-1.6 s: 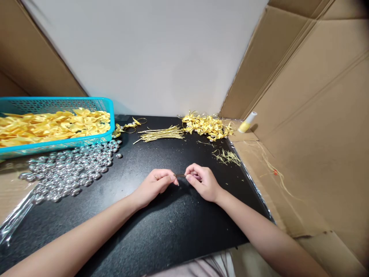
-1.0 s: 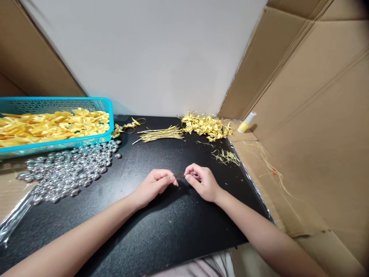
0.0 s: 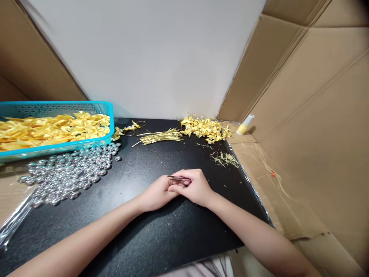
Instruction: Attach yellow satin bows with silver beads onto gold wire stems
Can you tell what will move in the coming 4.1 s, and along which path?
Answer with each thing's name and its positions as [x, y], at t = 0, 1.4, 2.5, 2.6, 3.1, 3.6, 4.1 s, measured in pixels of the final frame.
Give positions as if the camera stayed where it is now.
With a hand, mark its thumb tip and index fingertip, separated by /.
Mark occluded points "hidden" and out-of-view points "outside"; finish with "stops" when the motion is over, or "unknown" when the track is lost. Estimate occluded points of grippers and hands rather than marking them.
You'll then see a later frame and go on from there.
pink thread snips: [181, 179] [213, 152] hidden hidden hidden hidden [225, 156]
gold thread: hidden hidden [178, 147] [177, 150] [176, 173] [189, 143] [198, 143]
left hand: [184, 190]/[184, 197] [170, 170]/[177, 185] [168, 152]/[172, 161] [170, 157]/[174, 165] [179, 157]/[174, 167] [179, 164]/[173, 173] [185, 167]/[176, 178]
right hand: [169, 187]/[170, 182] [214, 152]/[211, 149] [189, 143]/[187, 149] [187, 145]/[186, 152] [179, 149]/[181, 156] [205, 124]/[205, 132] [222, 111]/[221, 118]

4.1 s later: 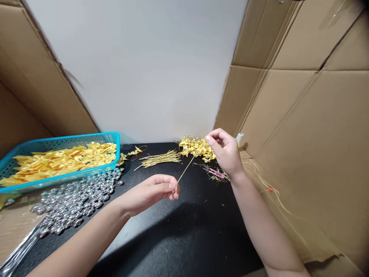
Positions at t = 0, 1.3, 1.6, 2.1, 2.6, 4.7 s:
gold thread: [189, 164] [153, 180] [160, 177] [165, 168] hidden hidden
left hand: [179, 186]/[172, 197] [151, 183]/[145, 192] [142, 181]/[135, 191] [136, 172]/[132, 179] [150, 180]/[146, 185] unknown
right hand: [207, 137]/[207, 142] [154, 185]/[152, 178] [177, 177]/[178, 182] [193, 165]/[195, 170] [153, 184]/[149, 179] unknown

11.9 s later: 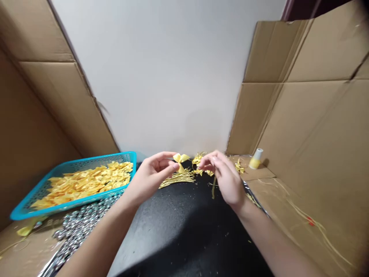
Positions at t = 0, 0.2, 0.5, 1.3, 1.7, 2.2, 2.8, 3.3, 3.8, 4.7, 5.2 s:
gold thread: [214, 185] [207, 184] [206, 196] [208, 215] [211, 215] [209, 209] [213, 204] [215, 199] hidden hidden hidden
yellow satin bow: [180, 161] [190, 176] [187, 185] [190, 204] [188, 202] [189, 200] [189, 200] [194, 187] [190, 181] [187, 177] [189, 183]
left hand: [179, 164]/[178, 160] [188, 177]/[185, 173] [186, 187]/[183, 186] [186, 201]/[183, 205] [184, 199]/[178, 206] [186, 192]/[181, 201] [187, 194]/[182, 204] [193, 191]/[190, 196] [188, 175]/[186, 190] [190, 179]/[183, 177] [193, 187]/[181, 191]
right hand: [214, 156]/[205, 167] [205, 164]/[200, 169] [195, 184]/[205, 185] [196, 198]/[202, 203] [196, 198]/[204, 202] [197, 195]/[208, 193] [196, 194]/[212, 186] [199, 187]/[213, 179] [201, 185]/[211, 198] [203, 183]/[209, 197] [198, 190]/[208, 204]

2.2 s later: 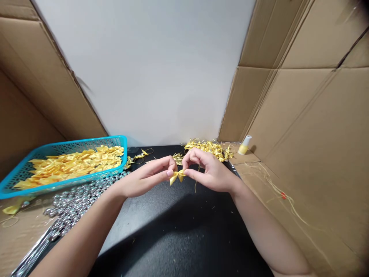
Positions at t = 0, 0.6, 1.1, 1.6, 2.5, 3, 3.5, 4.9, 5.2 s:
gold thread: [196, 183] [199, 179] [202, 175] hidden hidden hidden hidden hidden hidden
yellow satin bow: [178, 176] [177, 176] [183, 165] [179, 160] [176, 157] [178, 161] [179, 165] [181, 172] [182, 174]
left hand: [175, 170]/[171, 178] [176, 171]/[171, 181] [182, 169]/[179, 174] [177, 154]/[175, 169] [179, 158]/[173, 157] [182, 165]/[170, 168] [179, 168]/[171, 173] [177, 179]/[179, 179] [179, 184]/[184, 186]
right hand: [186, 172]/[196, 170] [185, 171]/[199, 163] [187, 165]/[201, 158] [190, 164]/[198, 174] [191, 161]/[196, 173] [187, 168]/[196, 179] [187, 169]/[196, 180] [187, 177]/[191, 193] [186, 178]/[189, 194]

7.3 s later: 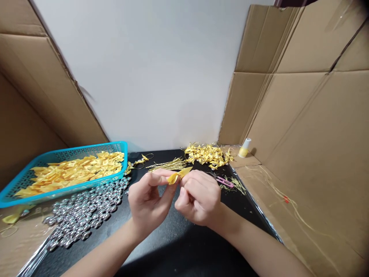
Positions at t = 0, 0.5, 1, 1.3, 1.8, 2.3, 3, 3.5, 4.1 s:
gold thread: hidden hidden hidden hidden [186, 210] [185, 199] [184, 189] [203, 165] [209, 167]
yellow satin bow: [178, 175] [177, 175] [178, 175] [178, 176] [175, 180] [178, 181] [180, 174] [192, 183] [190, 179]
left hand: [175, 180]/[172, 187] [173, 182]/[171, 185] [176, 182]/[173, 186] [177, 183]/[174, 188] [171, 186]/[171, 193] [170, 188]/[167, 198] [177, 174]/[176, 183] [186, 182]/[185, 190] [182, 180]/[193, 180]
right hand: [185, 187]/[187, 204] [184, 188]/[193, 204] [184, 185]/[195, 200] [182, 187]/[182, 203] [172, 192]/[174, 192] [176, 182]/[176, 189] [178, 169]/[181, 169] [226, 130]/[224, 135] [225, 139]/[224, 137]

